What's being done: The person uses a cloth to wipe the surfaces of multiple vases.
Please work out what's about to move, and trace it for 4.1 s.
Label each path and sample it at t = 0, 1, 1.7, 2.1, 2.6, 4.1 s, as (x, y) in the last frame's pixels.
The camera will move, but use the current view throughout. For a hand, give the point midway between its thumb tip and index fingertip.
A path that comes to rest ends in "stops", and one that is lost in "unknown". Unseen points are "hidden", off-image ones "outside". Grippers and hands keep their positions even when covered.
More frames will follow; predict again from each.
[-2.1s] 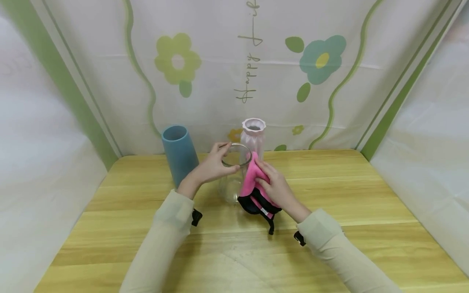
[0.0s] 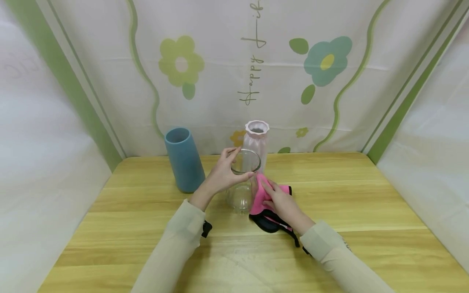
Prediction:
pink cloth with black trim: (267, 205) (263, 202) (256, 196) (264, 206) (262, 203) (257, 197)
right hand: (261, 191) (262, 179) (257, 178) (261, 191) (259, 184) (258, 177)

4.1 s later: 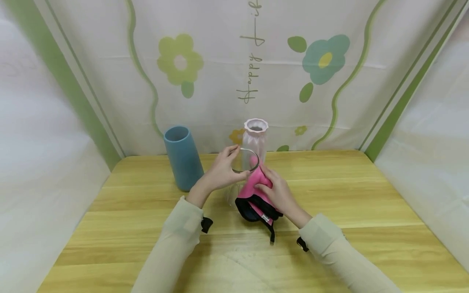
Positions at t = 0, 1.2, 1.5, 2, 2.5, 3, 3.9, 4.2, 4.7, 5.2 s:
pink cloth with black trim: (256, 195) (260, 199) (256, 195) (263, 206) (258, 195) (264, 202) (257, 194) (260, 201) stops
right hand: (257, 175) (258, 179) (257, 176) (259, 188) (259, 176) (260, 185) (259, 177) (259, 183) stops

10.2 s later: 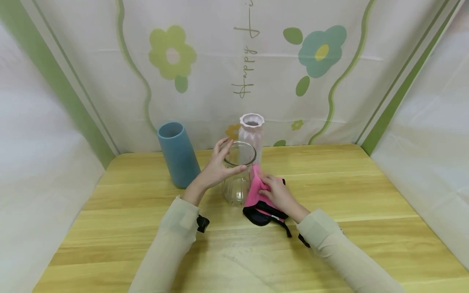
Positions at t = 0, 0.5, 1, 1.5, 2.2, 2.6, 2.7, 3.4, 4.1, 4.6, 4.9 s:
pink cloth with black trim: (262, 199) (256, 191) (257, 193) (260, 199) (255, 192) (261, 201) (260, 200) (256, 192) (256, 192) (256, 192) (260, 200)
right hand: (258, 183) (256, 172) (255, 175) (257, 181) (255, 174) (257, 183) (257, 181) (255, 174) (256, 174) (255, 175) (258, 182)

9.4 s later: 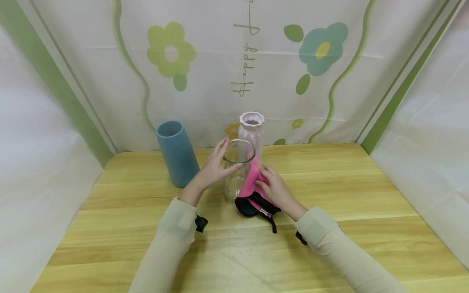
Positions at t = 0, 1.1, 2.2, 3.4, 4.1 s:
pink cloth with black trim: (254, 190) (254, 186) (252, 187) (252, 187) (260, 198)

